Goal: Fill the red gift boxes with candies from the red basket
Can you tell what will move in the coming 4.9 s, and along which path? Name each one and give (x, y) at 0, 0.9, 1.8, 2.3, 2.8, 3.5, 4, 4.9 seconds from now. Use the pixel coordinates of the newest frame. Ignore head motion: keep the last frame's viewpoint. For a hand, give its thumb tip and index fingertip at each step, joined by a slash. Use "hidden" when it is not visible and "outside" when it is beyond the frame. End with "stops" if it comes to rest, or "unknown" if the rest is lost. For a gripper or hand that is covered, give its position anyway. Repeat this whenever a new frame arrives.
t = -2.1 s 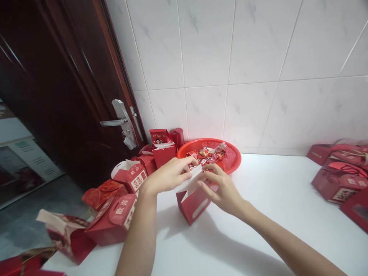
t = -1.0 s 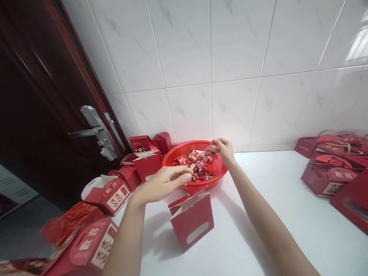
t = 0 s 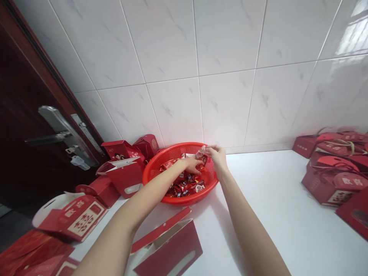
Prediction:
candy in clear pinkish wrapper: (202, 153) (204, 161) (202, 161) (202, 161) (199, 164) hidden hidden hidden
yellow and white candy packet: hidden hidden hidden hidden (192, 166) (192, 166) (192, 166) (197, 155)
right hand: (207, 149)/(207, 148) (206, 150)/(205, 149) (205, 150)/(205, 150) (206, 152)/(205, 149) (196, 158)/(197, 156) (200, 160)/(199, 153) (199, 159)/(197, 154) (199, 156)/(198, 152)

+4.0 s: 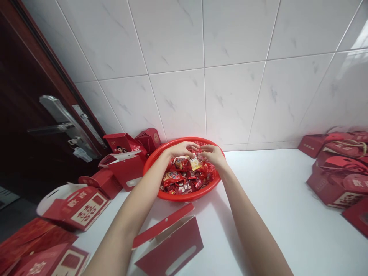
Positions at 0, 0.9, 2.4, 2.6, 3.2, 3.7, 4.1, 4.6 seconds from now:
yellow and white candy packet: (196, 163) (201, 151) (204, 147) (202, 149) (205, 148) (207, 147) (208, 147) (210, 147)
left hand: (195, 158)/(200, 150) (186, 176)/(186, 171) (198, 153)/(197, 155) (198, 152)/(197, 154) (188, 195)/(192, 185) (193, 163)/(199, 158) (189, 158)/(196, 152) (191, 155)/(196, 150)
right hand: (201, 155)/(200, 150) (202, 151)/(201, 147) (204, 147)/(206, 145) (201, 149)/(205, 147) (203, 149)/(207, 147) (205, 147)/(204, 148) (206, 147)/(205, 145) (207, 146)/(208, 146)

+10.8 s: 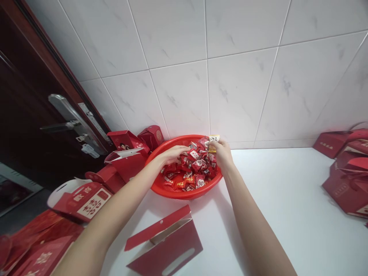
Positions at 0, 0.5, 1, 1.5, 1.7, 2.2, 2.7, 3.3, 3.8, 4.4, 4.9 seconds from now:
yellow and white candy packet: (213, 143) (213, 143) (213, 143) (211, 143) (209, 144) (208, 146) (206, 149) (213, 150) (213, 149) (216, 149) (211, 149)
left hand: (194, 150)/(193, 151) (186, 157)/(191, 151) (187, 178)/(195, 171) (194, 165)/(192, 165) (196, 148)/(197, 148) (198, 150)/(194, 143) (199, 150)/(198, 145) (188, 158)/(195, 155) (195, 165)/(199, 163) (194, 153)/(193, 144) (194, 151)/(192, 142)
right hand: (209, 142)/(210, 142) (208, 142)/(209, 142) (208, 143)/(209, 142) (206, 143)/(207, 144) (204, 145)/(205, 143) (200, 147)/(202, 144) (198, 149)/(200, 144) (209, 142)/(213, 141) (208, 142)/(210, 141) (209, 141)/(213, 140) (198, 148)/(199, 144)

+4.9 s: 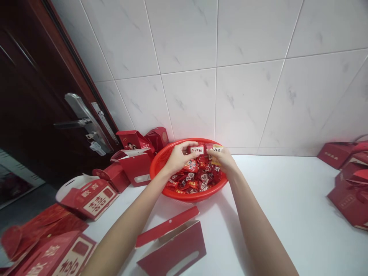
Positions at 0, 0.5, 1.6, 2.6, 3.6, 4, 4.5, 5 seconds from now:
left hand: (200, 153)/(198, 145) (199, 155)/(194, 147) (192, 157)/(195, 147) (173, 185)/(177, 179) (191, 196)/(199, 190) (195, 191)/(201, 190) (196, 168)/(199, 160) (196, 166)/(198, 158)
right hand: (204, 151)/(205, 147) (202, 148)/(203, 147) (203, 151)/(209, 146) (203, 152)/(209, 147) (203, 152)/(208, 148) (204, 151)/(209, 147) (207, 148)/(213, 145) (206, 148)/(212, 145)

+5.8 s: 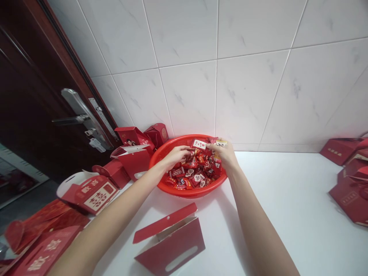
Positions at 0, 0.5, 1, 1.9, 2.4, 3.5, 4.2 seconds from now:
yellow and white candy packet: (220, 145) (217, 148) (209, 151) (221, 141) (216, 141) (219, 145) (219, 145)
red candy packet with white label: (200, 144) (195, 151) (192, 155) (198, 144) (195, 143) (202, 146) (202, 146)
left hand: (191, 151)/(194, 149) (198, 150)/(196, 150) (197, 155)/(193, 153) (157, 205)/(173, 200) (203, 186)/(214, 178) (198, 173)/(206, 175) (186, 155)/(190, 154)
right hand: (205, 145)/(211, 141) (201, 148)/(206, 145) (194, 154)/(202, 147) (201, 144)/(211, 138) (197, 142)/(207, 137) (204, 144)/(213, 142) (204, 145)/(213, 142)

